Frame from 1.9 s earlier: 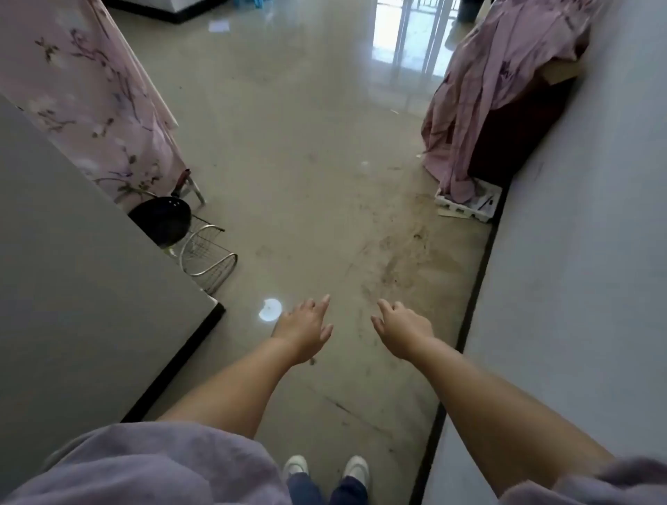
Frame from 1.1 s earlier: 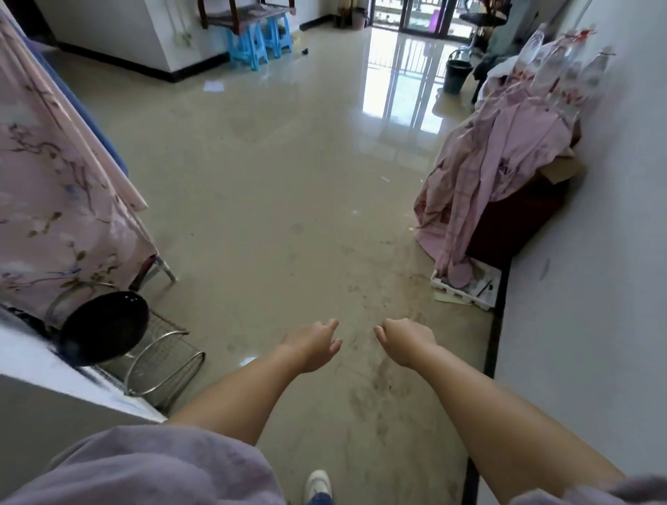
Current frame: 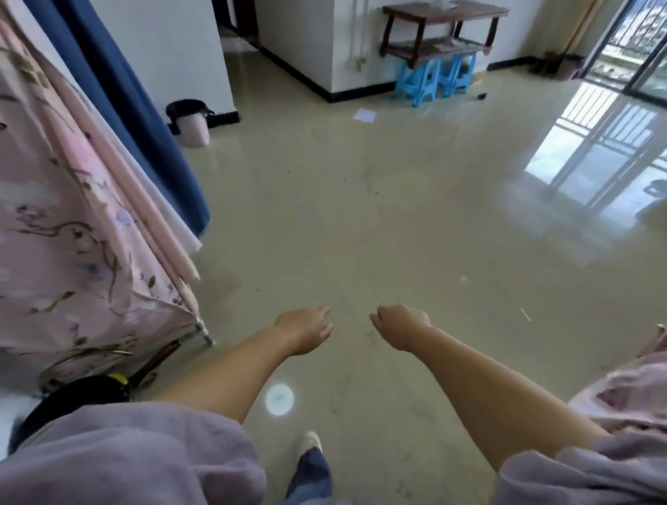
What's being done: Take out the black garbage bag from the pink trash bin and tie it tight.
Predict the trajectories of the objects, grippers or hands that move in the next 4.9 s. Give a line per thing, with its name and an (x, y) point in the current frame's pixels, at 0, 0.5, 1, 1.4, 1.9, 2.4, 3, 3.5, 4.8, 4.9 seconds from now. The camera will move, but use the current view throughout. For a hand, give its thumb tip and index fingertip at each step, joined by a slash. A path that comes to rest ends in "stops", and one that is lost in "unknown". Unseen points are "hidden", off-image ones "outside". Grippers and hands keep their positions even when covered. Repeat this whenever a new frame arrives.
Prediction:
left hand: (332, 321)/(327, 307) (316, 203)/(308, 209) (276, 147)/(271, 157) (232, 108)/(229, 117) (216, 75)/(214, 84) (181, 56)/(180, 64) (175, 66)/(175, 67) (177, 115)/(183, 124) (183, 97)/(184, 95) (183, 98)/(185, 97)
right hand: (374, 311)/(381, 318) (349, 194)/(356, 203) (300, 139)/(307, 146) (260, 104)/(266, 112) (240, 70)/(246, 77) (205, 55)/(210, 62) (194, 59)/(199, 66) (205, 107)/(208, 113) (186, 95)/(186, 99) (184, 98)/(184, 100)

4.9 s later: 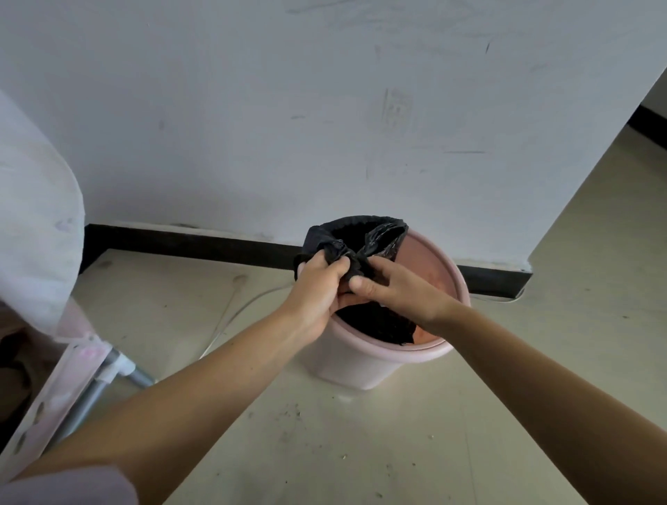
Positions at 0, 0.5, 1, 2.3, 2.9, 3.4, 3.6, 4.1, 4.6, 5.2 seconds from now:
black garbage bag: (367, 269) (338, 277) (356, 288) (370, 293) (355, 291) (373, 205) (412, 182) (400, 389) (393, 391) (392, 351)
pink trash bin: (380, 327) (380, 327) (380, 327) (380, 327) (345, 320) (322, 299) (315, 278) (322, 270) (320, 264) (320, 264)
left hand: (346, 259)/(359, 252) (295, 254)/(297, 255) (337, 258)/(356, 250) (339, 273)/(354, 285) (286, 288)/(259, 270) (292, 293)/(283, 296) (298, 271)/(289, 280) (311, 270)/(305, 285) (370, 320)/(372, 331) (336, 203)/(335, 218)
right hand: (344, 282)/(343, 281) (352, 292)/(360, 301) (375, 261)/(368, 267) (377, 278)/(368, 243) (371, 246)/(365, 251) (451, 116)/(440, 116) (507, 90)/(496, 96) (408, 320)/(396, 313) (388, 288)/(387, 292) (457, 201)/(458, 213)

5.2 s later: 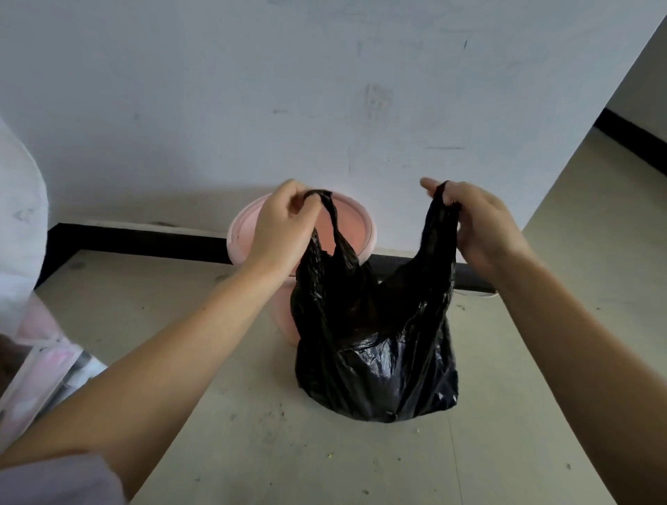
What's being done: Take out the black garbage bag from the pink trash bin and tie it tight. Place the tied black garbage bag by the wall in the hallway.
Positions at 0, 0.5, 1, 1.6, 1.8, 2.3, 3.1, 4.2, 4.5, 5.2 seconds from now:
black garbage bag: (375, 344) (376, 348) (377, 352) (362, 366) (356, 376) (353, 373) (352, 381) (352, 401) (354, 394) hidden
left hand: (317, 194)/(317, 208) (374, 246)/(390, 233) (396, 281)/(387, 245) (356, 263)/(365, 290) (366, 269)/(376, 299) (297, 305)/(296, 318) (302, 316)/(315, 324) (371, 321)/(350, 338) (370, 325)/(351, 343) outside
right hand: (437, 191)/(438, 203) (378, 234)/(386, 267) (386, 236)/(376, 265) (385, 286)/(384, 271) (375, 284)/(371, 275) (438, 299)/(426, 298) (432, 278)/(432, 292) (384, 326)/(395, 337) (387, 329)/(395, 342) outside

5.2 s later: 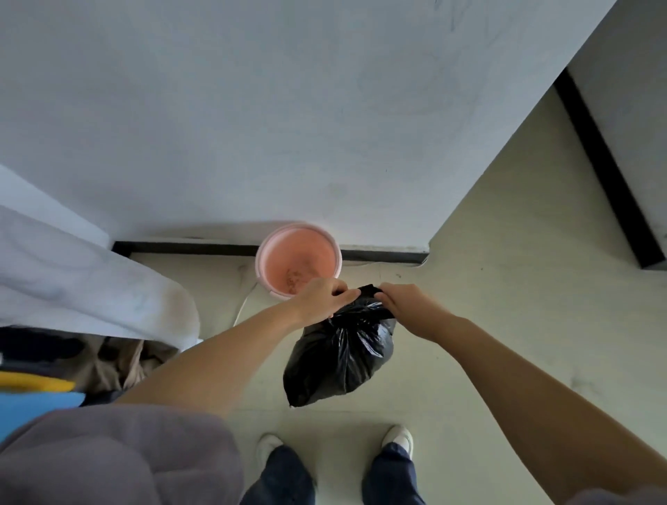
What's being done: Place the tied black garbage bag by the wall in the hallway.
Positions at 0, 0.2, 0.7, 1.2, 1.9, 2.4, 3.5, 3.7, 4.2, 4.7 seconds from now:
black garbage bag: (340, 349) (319, 348) (318, 357) outside hidden hidden hidden hidden hidden hidden
left hand: (359, 291)/(340, 308) (344, 294)/(347, 297) (301, 305)/(286, 327) outside unknown
right hand: (377, 292)/(384, 305) (379, 288)/(373, 288) (345, 286)/(329, 280) outside/(314, 496) unknown

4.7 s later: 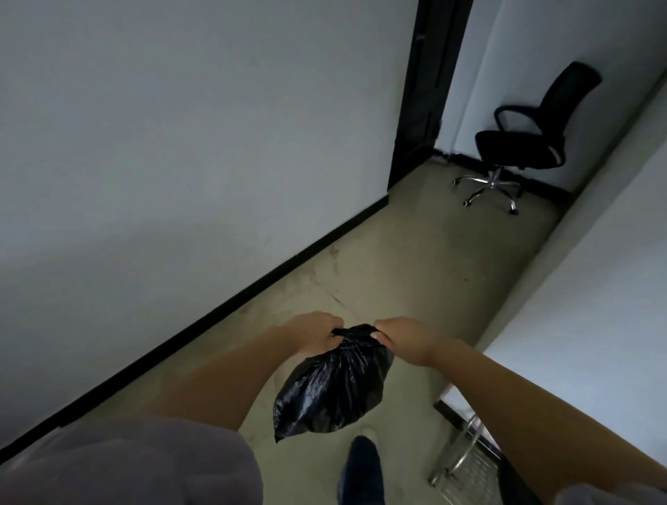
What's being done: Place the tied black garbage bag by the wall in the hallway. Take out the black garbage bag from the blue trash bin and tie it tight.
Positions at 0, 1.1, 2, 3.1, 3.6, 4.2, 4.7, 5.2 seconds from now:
black garbage bag: (333, 383) (383, 194) (384, 197) (374, 227) (374, 227) (374, 227) (374, 227) hidden
left hand: (342, 334)/(334, 338) (395, 145)/(390, 150) (377, 165)/(377, 166) (364, 161)/(365, 162) (347, 135)/(344, 139) (344, 155)/(341, 164) (363, 198)/(358, 208) (377, 267)/(372, 282)
right hand: (373, 329)/(383, 338) (411, 140)/(413, 148) (388, 164)/(394, 165) (385, 172)/(383, 174) (362, 133)/(361, 137) (345, 144)/(341, 151) (350, 186)/(344, 193) (349, 256)/(339, 264)

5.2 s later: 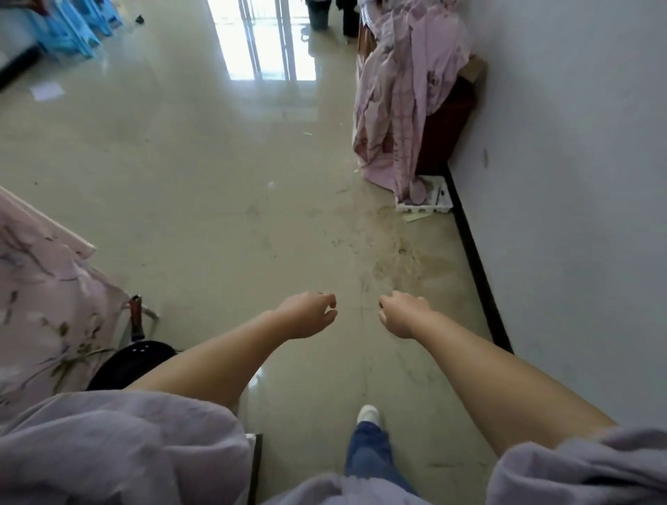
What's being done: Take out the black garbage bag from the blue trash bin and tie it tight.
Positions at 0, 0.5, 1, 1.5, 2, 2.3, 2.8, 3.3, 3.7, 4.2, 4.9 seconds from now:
left hand: (336, 308)/(332, 303) (303, 192)/(300, 195) (263, 107)/(261, 113) (260, 49)/(260, 55) (251, 13)/(251, 19) outside outside outside outside outside outside
right hand: (380, 308)/(384, 305) (352, 190)/(353, 194) (304, 101)/(307, 106) (291, 49)/(295, 55) (277, 12)/(280, 18) outside outside outside outside stops

